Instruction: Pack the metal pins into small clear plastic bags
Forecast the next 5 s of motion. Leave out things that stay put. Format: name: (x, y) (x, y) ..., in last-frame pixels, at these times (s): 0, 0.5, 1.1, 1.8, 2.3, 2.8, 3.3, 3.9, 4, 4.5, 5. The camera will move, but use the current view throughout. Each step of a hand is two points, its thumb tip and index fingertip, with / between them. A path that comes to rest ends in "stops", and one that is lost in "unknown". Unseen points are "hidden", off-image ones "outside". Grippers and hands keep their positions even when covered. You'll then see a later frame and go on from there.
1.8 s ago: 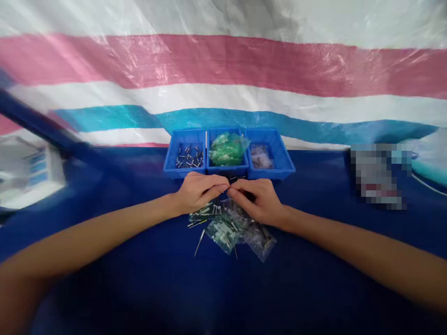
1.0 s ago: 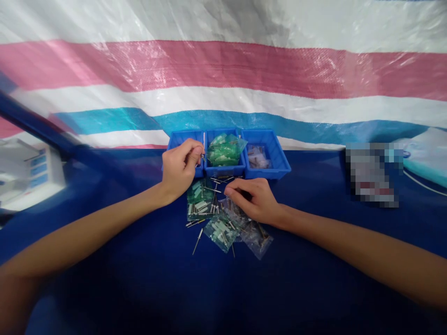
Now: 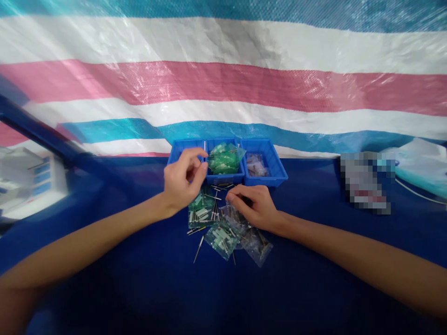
green-tinted plastic bag of pins: (223, 239) (223, 239) (223, 239) (215, 237) (217, 222) (226, 202) (230, 189) (226, 188) stops
clear plastic bag of pins: (257, 246) (257, 246) (253, 248) (244, 219) stops
clear plastic bag of pins: (234, 220) (234, 220) (233, 209) (228, 207) stops
left hand: (206, 165)/(208, 154) (214, 184)/(217, 182) (216, 186)/(221, 184) (216, 186)/(219, 184) (216, 187)/(220, 185) (214, 189)/(223, 183) (224, 191)/(222, 191) (223, 192)/(221, 190) (223, 193)/(220, 191) (226, 193)/(216, 196) (223, 193)/(219, 197)
right hand: (231, 196)/(228, 204) (230, 190)/(230, 198) (251, 242)/(243, 222) (222, 256)/(228, 235) (228, 231)/(228, 228) (228, 202)/(228, 203) (231, 195)/(229, 191) (229, 193)/(228, 191) (230, 193)/(231, 196) (232, 192)/(239, 201) (232, 193)/(239, 203)

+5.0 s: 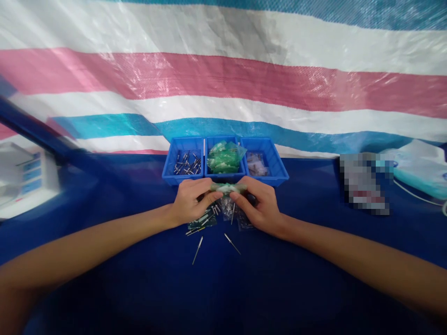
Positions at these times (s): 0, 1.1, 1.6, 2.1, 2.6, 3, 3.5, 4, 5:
right hand: (233, 194)/(239, 204) (236, 192)/(241, 206) (236, 191)/(236, 199) (235, 192)/(234, 193) (234, 191)/(235, 196) (234, 190)/(232, 191) (234, 190)/(237, 203) (233, 190)/(230, 194) (232, 193)/(230, 195)

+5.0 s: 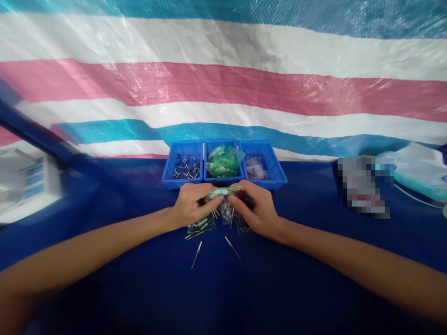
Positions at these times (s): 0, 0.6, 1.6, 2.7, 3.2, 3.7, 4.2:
green-tinted plastic bag of pins: (221, 193) (220, 192) (223, 183) (217, 166) (221, 168) stops
thin metal pin: (232, 248) (232, 248) (232, 248) (232, 248) (232, 248) (232, 248) (227, 232)
left hand: (224, 197)/(215, 204) (222, 198)/(219, 200) (218, 189)/(216, 187) (211, 170)/(209, 169) (214, 173)/(215, 173) (209, 256)/(197, 233) (212, 238)/(198, 229)
right hand: (230, 197)/(229, 199) (228, 197)/(233, 206) (235, 193)/(230, 201) (241, 187)/(236, 180) (242, 189)/(234, 184) (232, 237)/(243, 235) (235, 235)/(234, 233)

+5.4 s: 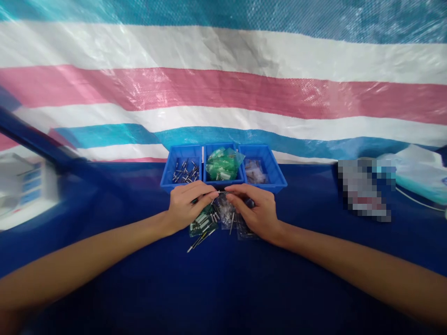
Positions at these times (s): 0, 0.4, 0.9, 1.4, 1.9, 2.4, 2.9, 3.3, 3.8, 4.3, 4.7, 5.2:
right hand: (229, 196)/(225, 194) (230, 195)/(226, 198) (231, 197)/(229, 204) (230, 199)/(231, 209) (231, 199)/(227, 201) (232, 199)/(229, 197) (234, 199)/(234, 196) stops

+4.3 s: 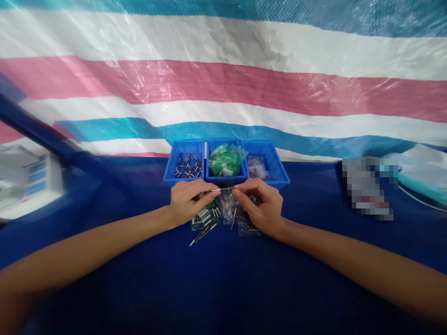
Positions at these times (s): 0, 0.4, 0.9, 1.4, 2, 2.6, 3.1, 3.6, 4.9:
right hand: (235, 191)/(235, 193) (235, 192)/(235, 194) (234, 193)/(235, 193) (233, 193)/(233, 193) (235, 196)/(232, 190) (234, 198)/(231, 192) (233, 197)/(231, 199) (238, 191)/(235, 191) (241, 198)/(232, 193)

